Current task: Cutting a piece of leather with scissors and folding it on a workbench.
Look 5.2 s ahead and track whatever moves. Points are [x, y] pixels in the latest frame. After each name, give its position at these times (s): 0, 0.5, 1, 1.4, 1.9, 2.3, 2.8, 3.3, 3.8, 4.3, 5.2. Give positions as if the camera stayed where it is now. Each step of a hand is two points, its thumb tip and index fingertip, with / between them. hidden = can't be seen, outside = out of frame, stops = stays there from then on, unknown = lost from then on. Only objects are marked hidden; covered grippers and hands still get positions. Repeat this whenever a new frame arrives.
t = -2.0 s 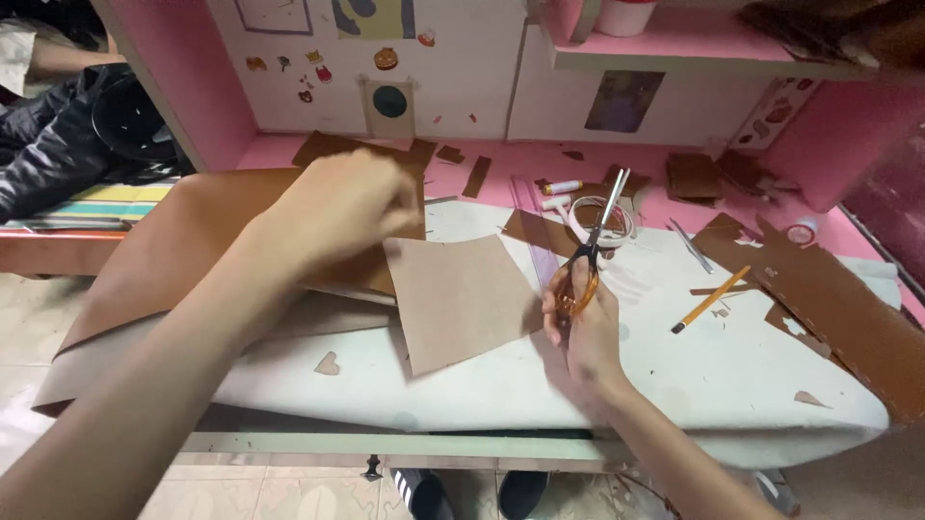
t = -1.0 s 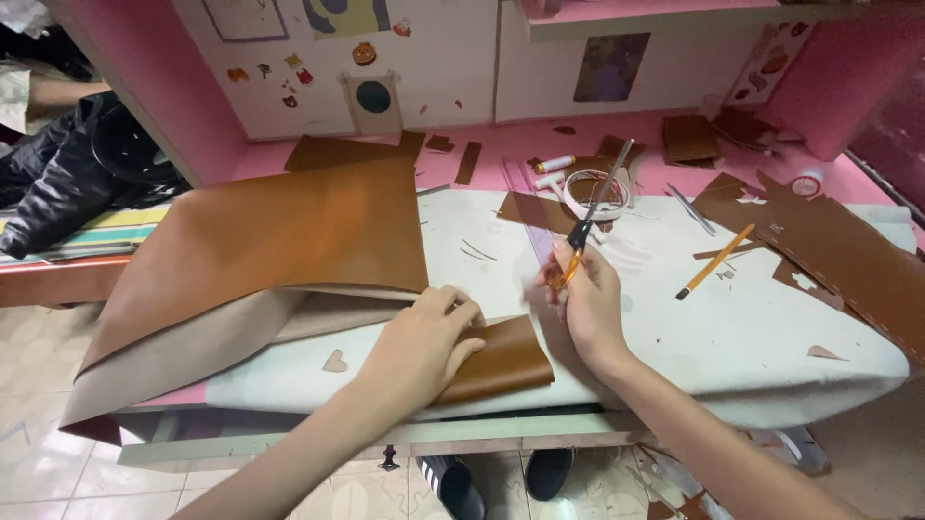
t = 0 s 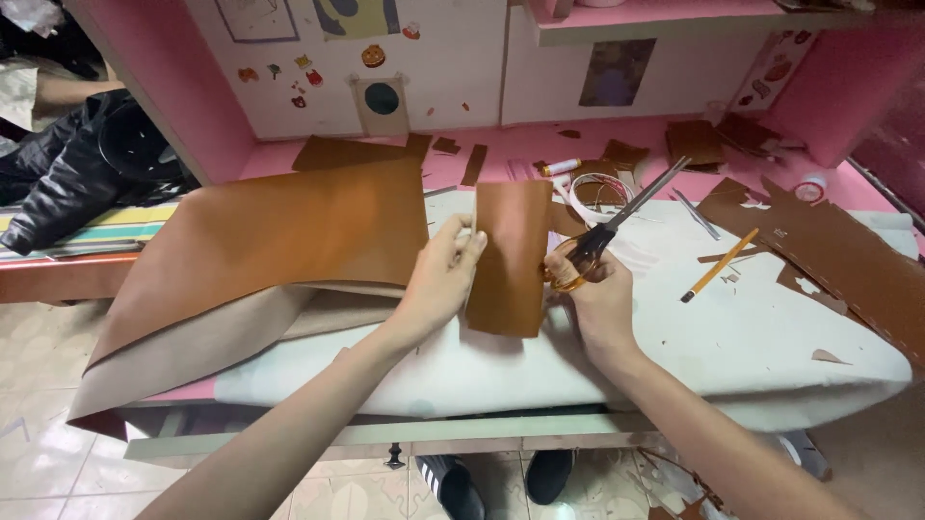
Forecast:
small rectangular brown leather piece: [509, 259] [503, 273] [491, 266] [490, 266] [492, 271] [487, 279] [489, 288] [501, 307] [502, 315] [513, 322] [513, 323]
orange-handled scissors: [596, 238] [576, 240] [572, 260] [569, 264] [565, 271] stops
left hand: [480, 237]/[489, 232] [477, 258]/[487, 248] [459, 255]/[473, 245] [458, 254]/[468, 246] [462, 256]/[468, 253] [460, 259]/[464, 246] [460, 265]/[466, 257] [479, 277]/[467, 293] [470, 271]/[477, 259] [484, 281]/[486, 270] [489, 283]/[489, 274]
right hand: [534, 252]/[551, 256] [525, 267]/[547, 265] [579, 280]/[588, 275] [513, 249]/[527, 236] [458, 300]/[476, 286] [457, 305]/[472, 294] [510, 263]/[511, 311] [531, 264]/[513, 261] [525, 258]/[507, 258] [548, 258]/[534, 265] [534, 255]/[516, 261]

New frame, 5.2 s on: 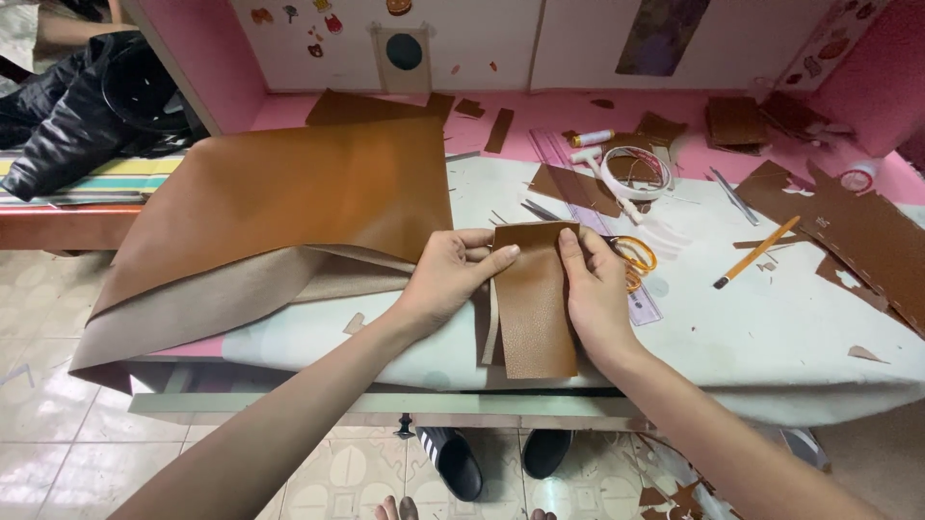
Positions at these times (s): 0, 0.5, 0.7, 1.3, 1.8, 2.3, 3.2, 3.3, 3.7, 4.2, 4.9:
small rectangular brown leather piece: [536, 299] [520, 271] [519, 271] [515, 272] [509, 264] [526, 259] [518, 308] [519, 308] [520, 311] [523, 307] [515, 301]
left hand: [515, 255]/[514, 245] [489, 234]/[492, 235] [490, 224]/[489, 235] [486, 216]/[490, 236] [469, 210]/[477, 225] [501, 239]/[478, 167] [513, 329]/[517, 285] [514, 330]/[518, 283] [512, 332]/[521, 286] [512, 334]/[523, 287] [506, 334]/[532, 287]
right hand: [568, 227]/[547, 233] [511, 246]/[517, 243] [505, 245]/[515, 257] [497, 260]/[511, 269] [508, 259]/[513, 277] [520, 260]/[534, 283] [522, 302]/[514, 247] [531, 305]/[515, 260] [524, 307]/[519, 257] [532, 366]/[534, 264] [564, 367]/[561, 355]

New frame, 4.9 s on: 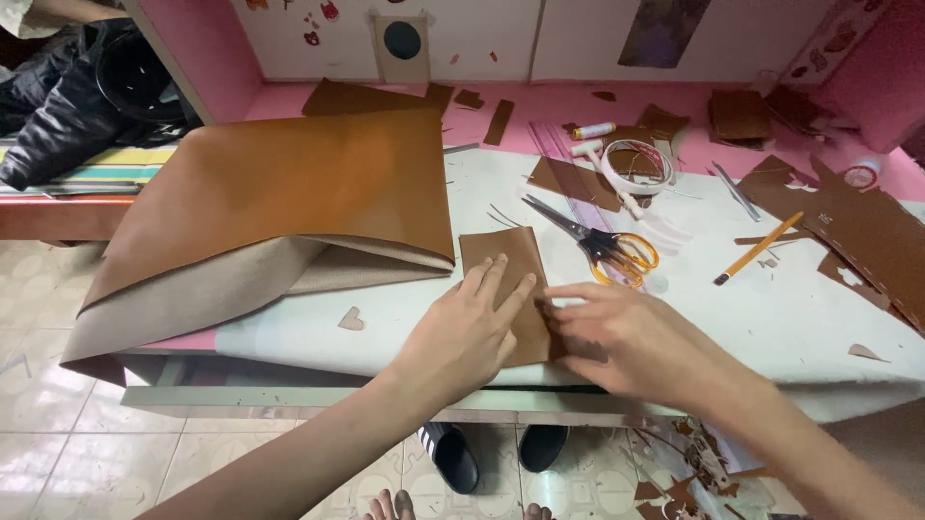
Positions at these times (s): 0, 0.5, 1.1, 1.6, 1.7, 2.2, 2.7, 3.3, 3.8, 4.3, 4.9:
left hand: [500, 327]/[528, 279] [512, 332]/[532, 275] [498, 328]/[528, 283] [508, 330]/[548, 292] [508, 329]/[546, 294] [508, 327]/[548, 294] [515, 337]/[544, 294] [518, 337]/[544, 293] [515, 329]/[518, 279] [500, 325]/[518, 283] [509, 330]/[544, 290]
right hand: [559, 360]/[556, 348] [570, 373]/[558, 369] [546, 350]/[525, 259] [549, 366]/[524, 257] [554, 359]/[522, 257] [550, 335]/[527, 248] [558, 334]/[530, 237] [557, 333]/[532, 243] [544, 289]/[538, 252] [531, 254]/[524, 235] [533, 289]/[534, 247]

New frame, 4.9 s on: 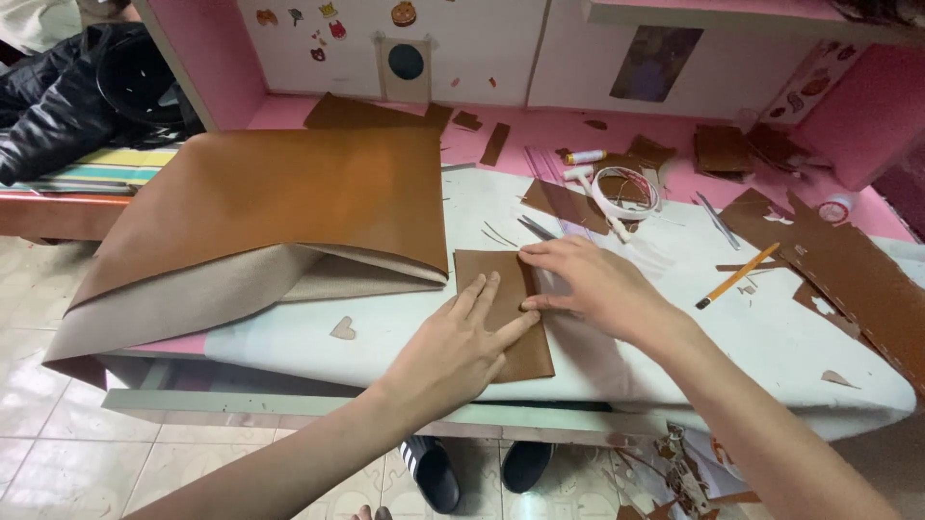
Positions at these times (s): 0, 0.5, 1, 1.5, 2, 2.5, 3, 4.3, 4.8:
small rectangular brown leather piece: [506, 312] [508, 315] [504, 308] [503, 310] [532, 317] [517, 307] [492, 291] [501, 300] [504, 314]
left hand: [500, 345]/[534, 307] [511, 355]/[504, 310] [526, 384]/[530, 353] [506, 367]/[513, 373] [511, 231]/[519, 236] [494, 229]/[515, 241] [451, 231]/[469, 260] [491, 327]/[504, 286] [490, 341]/[502, 308]
right hand: [523, 306]/[526, 265] [526, 350]/[526, 266] [534, 349]/[534, 268] [553, 395]/[527, 286] [539, 288]/[545, 319] [509, 263]/[505, 304] [473, 352]/[485, 331] [484, 354]/[489, 320] [530, 295]/[528, 255]

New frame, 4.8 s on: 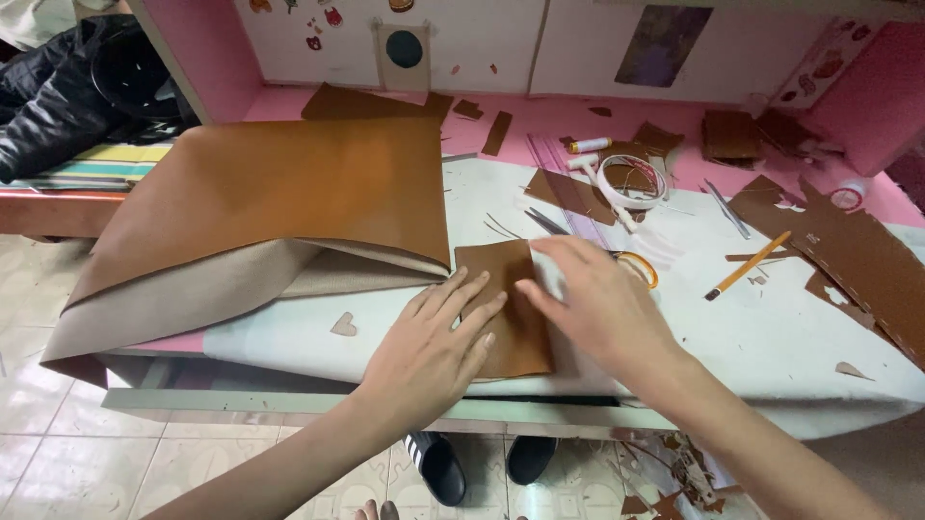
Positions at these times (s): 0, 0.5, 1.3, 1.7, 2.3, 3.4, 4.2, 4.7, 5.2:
small rectangular brown leather piece: [506, 308] [499, 311] [510, 314] [510, 313] [507, 310] [502, 339] [496, 336] [489, 328] [501, 337]
left hand: [491, 336]/[503, 302] [489, 337]/[504, 298] [490, 343]/[500, 309] [491, 342]/[502, 312] [489, 266]/[477, 235] [493, 285]/[505, 307] [482, 282]/[497, 307] [470, 273]/[482, 309] [466, 289]/[455, 237]
right hand: [532, 288]/[529, 246] [506, 321]/[505, 278] [526, 290]/[527, 270] [525, 262]/[536, 262] [540, 269]/[555, 286] [520, 267]/[519, 274] [519, 265]/[518, 276] [536, 259]/[532, 264] [534, 271]/[532, 269]

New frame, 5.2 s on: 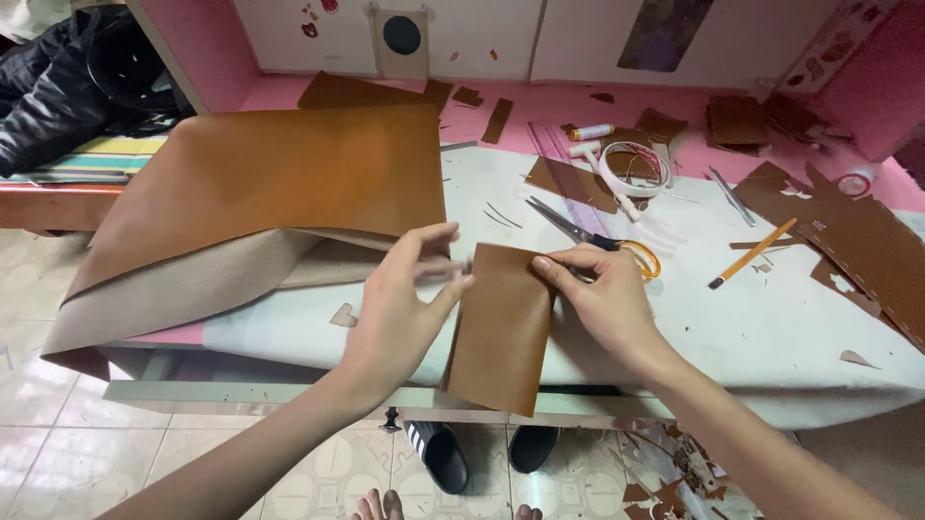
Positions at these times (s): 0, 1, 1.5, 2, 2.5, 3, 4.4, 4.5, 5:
left hand: [465, 279]/[453, 226] [485, 319]/[501, 293] [486, 325]/[500, 298] [483, 328]/[491, 298] [484, 326]/[493, 293] [485, 326]/[486, 294] [482, 373]/[489, 293] stops
right hand: [534, 261]/[533, 259] [528, 250]/[527, 251] [531, 255]/[530, 252] [515, 253]/[517, 248] [516, 251]/[516, 250] [513, 255]/[518, 250] [519, 404]/[527, 276] [522, 409]/[527, 277] [524, 349]/[529, 277]

